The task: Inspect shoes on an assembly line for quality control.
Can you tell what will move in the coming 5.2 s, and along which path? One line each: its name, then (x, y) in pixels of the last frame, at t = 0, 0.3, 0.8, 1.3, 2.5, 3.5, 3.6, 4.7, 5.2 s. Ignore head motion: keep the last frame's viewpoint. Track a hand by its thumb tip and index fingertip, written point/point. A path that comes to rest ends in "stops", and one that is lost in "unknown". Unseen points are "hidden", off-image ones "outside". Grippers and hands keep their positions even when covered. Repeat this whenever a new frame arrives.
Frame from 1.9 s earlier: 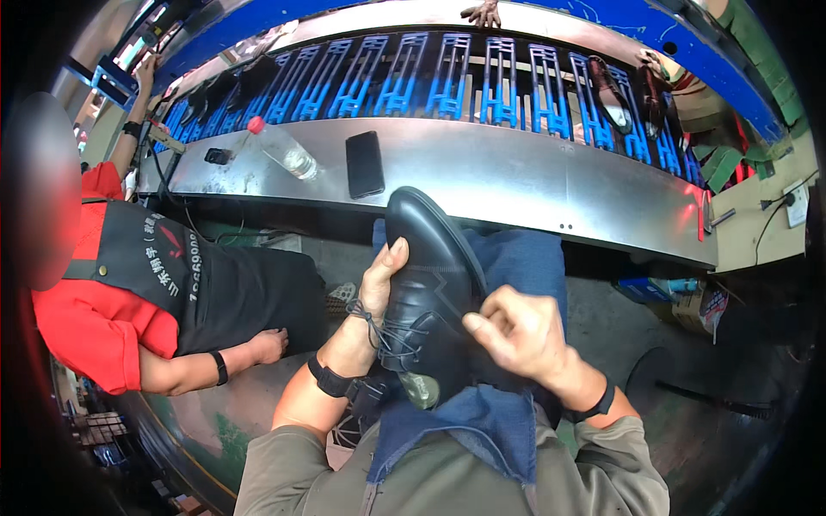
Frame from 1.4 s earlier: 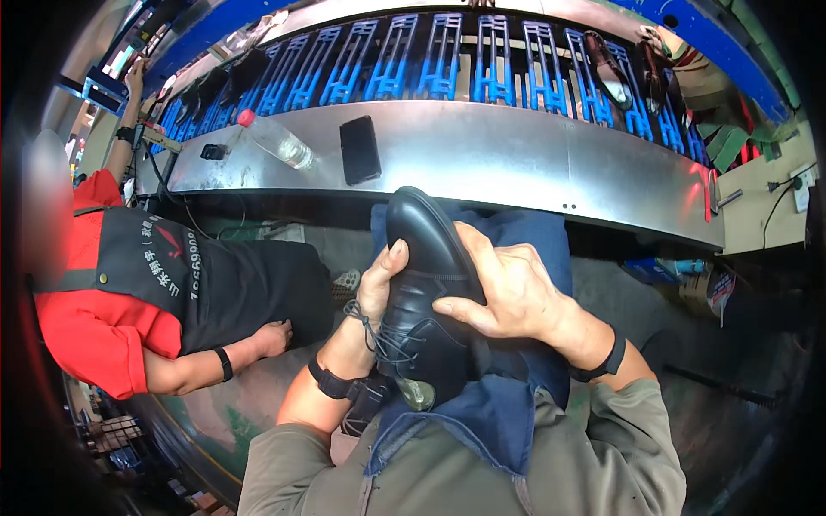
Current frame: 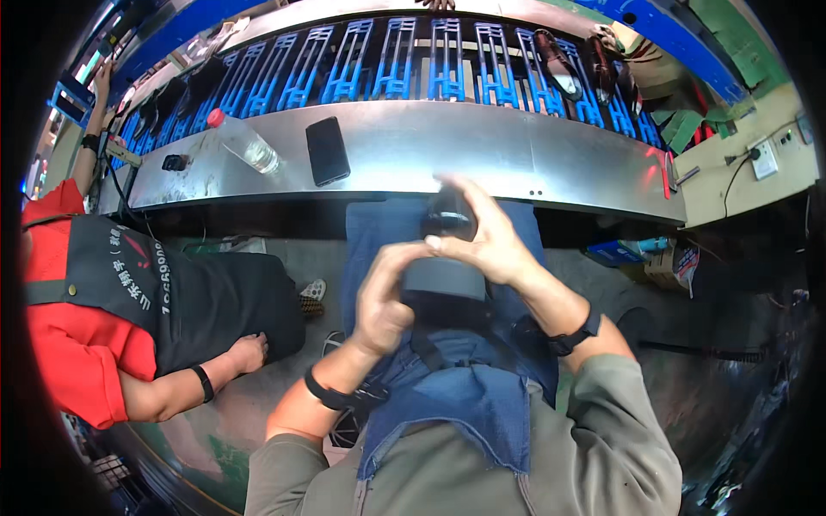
black lace-up shoe on a green last (first): (447, 264) (460, 240) (455, 166) (464, 155) (540, 310) (449, 250) (450, 252) (484, 227) (475, 244)
left hand: (427, 312)/(422, 246) (473, 324)/(467, 291) (466, 242)/(453, 211) (473, 226)/(464, 195) (474, 335)/(507, 268) (396, 224)/(432, 213) (397, 230)/(429, 218) (475, 213)/(467, 183) (464, 231)/(442, 207)
right hand: (430, 247)/(440, 178) (462, 237)/(464, 191) (474, 236)/(482, 203) (481, 227)/(491, 183) (604, 253)/(551, 225) (478, 295)/(491, 214) (465, 284)/(482, 209) (478, 211)/(485, 170) (472, 229)/(486, 201)

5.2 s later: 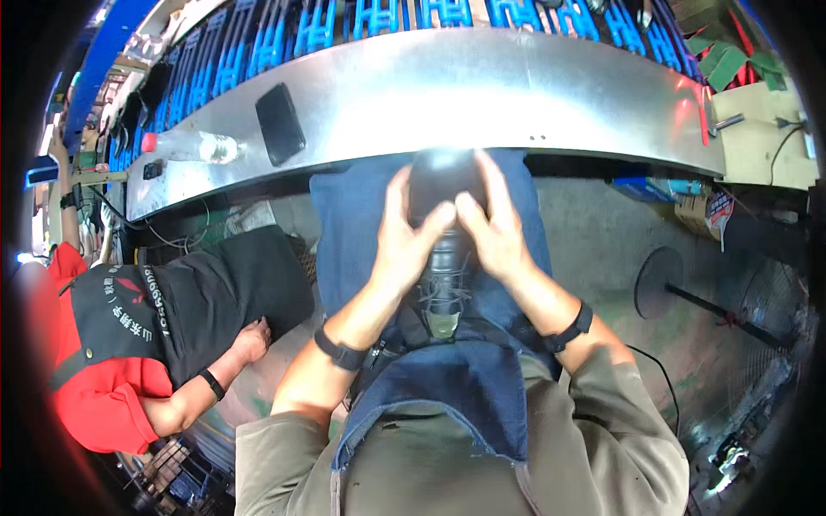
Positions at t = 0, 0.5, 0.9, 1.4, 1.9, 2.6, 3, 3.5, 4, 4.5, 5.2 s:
black lace-up shoe on a green last (first): (447, 239) (524, 277) (526, 262) (427, 42) (311, 18) (260, 31) stops
black lace-up shoe on a green last (second): outside outside outside outside outside (554, 75) (554, 75) (554, 75) (545, 66) (538, 324) (437, 315)
black rubber sole (first): hidden hidden hidden hidden hidden hidden hidden hidden (377, 212) (398, 217) (375, 248)
left hand: (443, 206)/(418, 170) (422, 272)/(427, 231) (457, 285)/(516, 227) (423, 39)/(419, 36) (315, 43)/(296, 28) unknown
right hand: (455, 201)/(477, 156) (588, 264)/(562, 236) (579, 240)/(549, 231) (559, 40)/(548, 42) outside (652, 130)/(661, 118) unknown

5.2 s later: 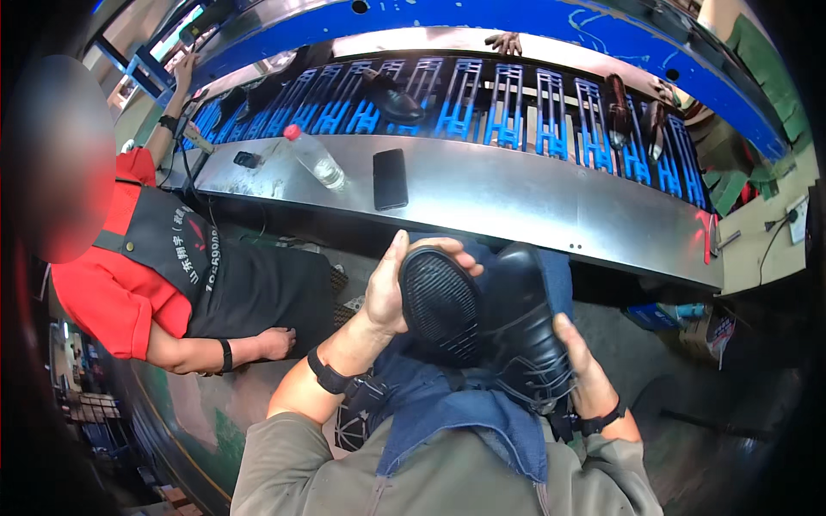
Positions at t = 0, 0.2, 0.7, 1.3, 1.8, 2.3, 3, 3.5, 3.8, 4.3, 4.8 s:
black lace-up shoe on a green last (second): (524, 325) (489, 353) (497, 359) (502, 359) (515, 350) (555, 334) (562, 336) (484, 303) (477, 316) (502, 333) (489, 333)
black rubber sole (first): (441, 304) (446, 292) (453, 306) (453, 309) (456, 310) (506, 301) (542, 308) (511, 283) (498, 296) (518, 354) (494, 314)
left hand: (394, 228)/(457, 245) (423, 254)/(486, 276) (445, 285)/(499, 296) (448, 288)/(504, 295) (494, 354)/(486, 272) (537, 346)/(522, 268) (541, 321)/(548, 269) (477, 267)/(490, 246) (451, 274)/(485, 264) (472, 300)/(505, 275) (458, 282)/(496, 286)
right hand: (561, 312)/(510, 317) (530, 350)/(480, 344) (532, 358)/(484, 344) (532, 357)/(488, 347) (546, 355)/(497, 343) (578, 324)/(530, 322) (589, 320)/(531, 315) (495, 343)/(511, 306) (501, 327)/(530, 316) (520, 283)/(515, 251) (518, 366)/(523, 322)

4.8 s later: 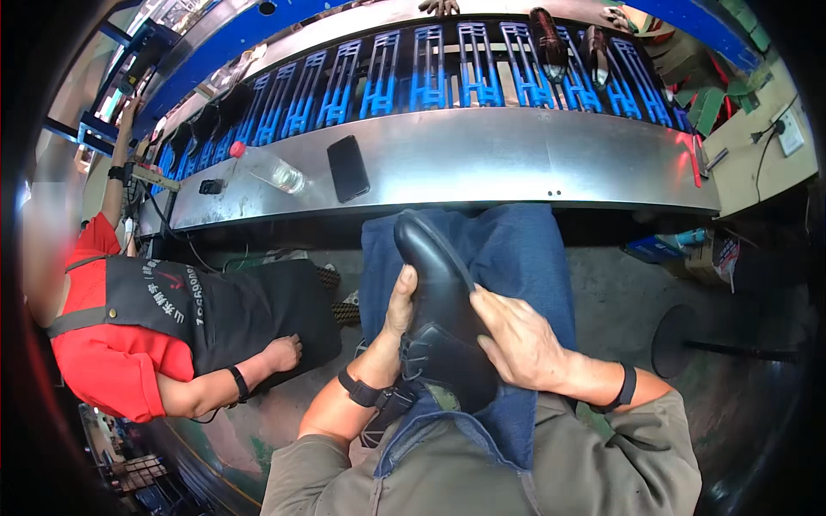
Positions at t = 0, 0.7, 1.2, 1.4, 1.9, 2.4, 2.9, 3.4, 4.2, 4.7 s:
black lace-up shoe on a green last (second): (441, 312) (470, 263) (467, 226) (468, 223) (472, 219) (484, 283) (515, 258) (481, 268) (449, 288) (534, 271)
black rubber sole (first): (469, 284) (471, 287) (469, 267) (469, 251) (474, 241) (474, 247) (475, 254) (433, 253) (477, 260) hidden
left hand: (402, 265)/(449, 259) (437, 279)/(436, 231) (468, 264)/(451, 226) (467, 250)/(452, 220) (474, 244)/(458, 208) (485, 336)/(459, 264) (466, 295)/(436, 186) (484, 270)/(421, 199) (415, 256)/(452, 247) (497, 325)/(498, 257)
right hand: (486, 340)/(474, 295) (454, 247)/(458, 192) (495, 222)/(489, 204) (481, 238)/(484, 214) (487, 227)/(494, 200) (466, 250)/(461, 257) (561, 298)/(523, 233) (525, 334)/(508, 243) (457, 290)/(479, 235) (588, 232)/(562, 237)

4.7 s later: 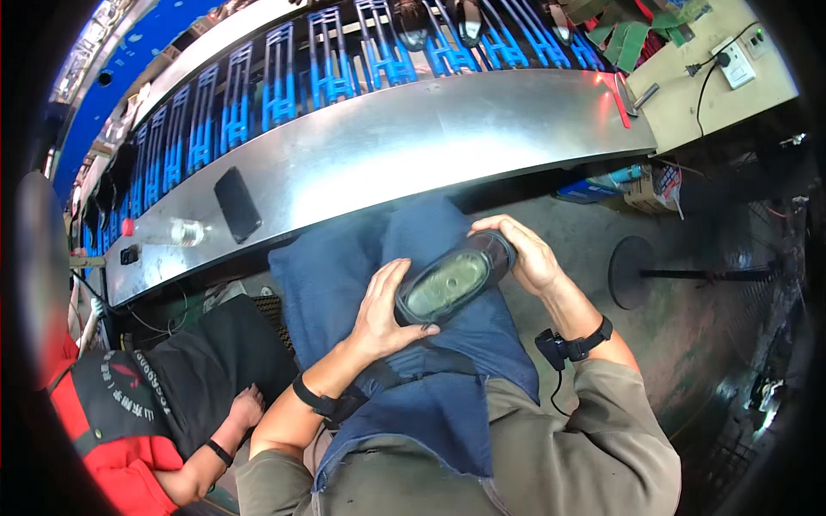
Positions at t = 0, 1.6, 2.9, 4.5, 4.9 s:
black lace-up shoe on a green last (second): (453, 279) (211, 100) (191, 125) stops
black lace-up shoe on a green last (third): (410, 22) (384, 13) (421, 116) (321, 471) outside
black rubber sole (second): hidden outside outside (336, 291) (357, 311)
left hand: (431, 335)/(411, 267) (256, 139)/(238, 114) outside (230, 298)/(290, 271) (268, 372)/(352, 328)
right hand: (507, 219)/(477, 228) (416, 40)/(414, 35) (463, 150)/(468, 118) (436, 333)/(401, 316) (429, 363)/(390, 337)

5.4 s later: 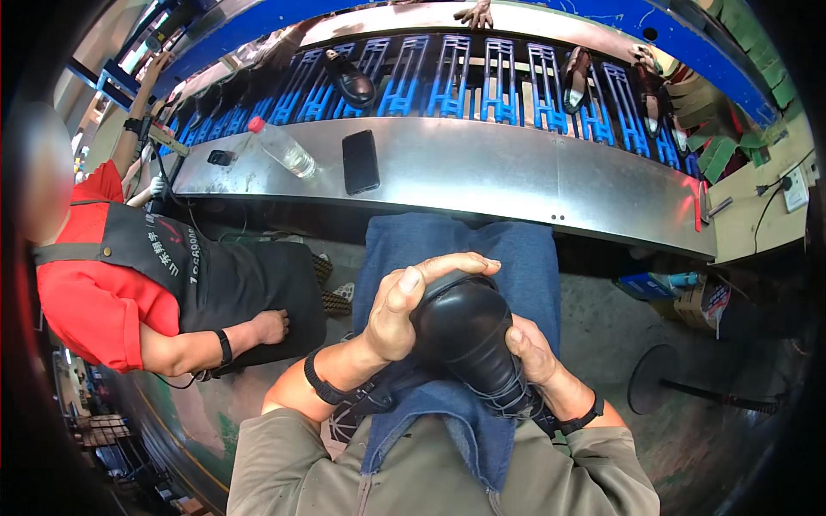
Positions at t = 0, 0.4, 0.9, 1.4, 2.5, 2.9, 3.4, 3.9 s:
black lace-up shoe on a green last (third): (472, 343) (475, 347) (479, 343) (491, 339) (522, 324) (440, 279) (438, 309) (438, 313)
black rubber sole (second): (443, 286) (443, 291) (436, 301) (480, 284) (513, 274) (494, 253) (491, 320) (489, 325)
left hand: (403, 269)/(478, 268) (409, 277)/(484, 272) (456, 346)/(470, 276) (485, 332)/(478, 263) (509, 306)/(502, 232) (440, 251)/(439, 212) (427, 264)/(434, 211) (442, 247)/(435, 190)
right hand: (508, 330)/(473, 312) (508, 331)/(473, 313) (517, 337)/(475, 320) (519, 325)/(479, 314) (537, 285)/(487, 299) (463, 308)/(466, 285) (441, 275)/(459, 205) (457, 259)/(460, 223)

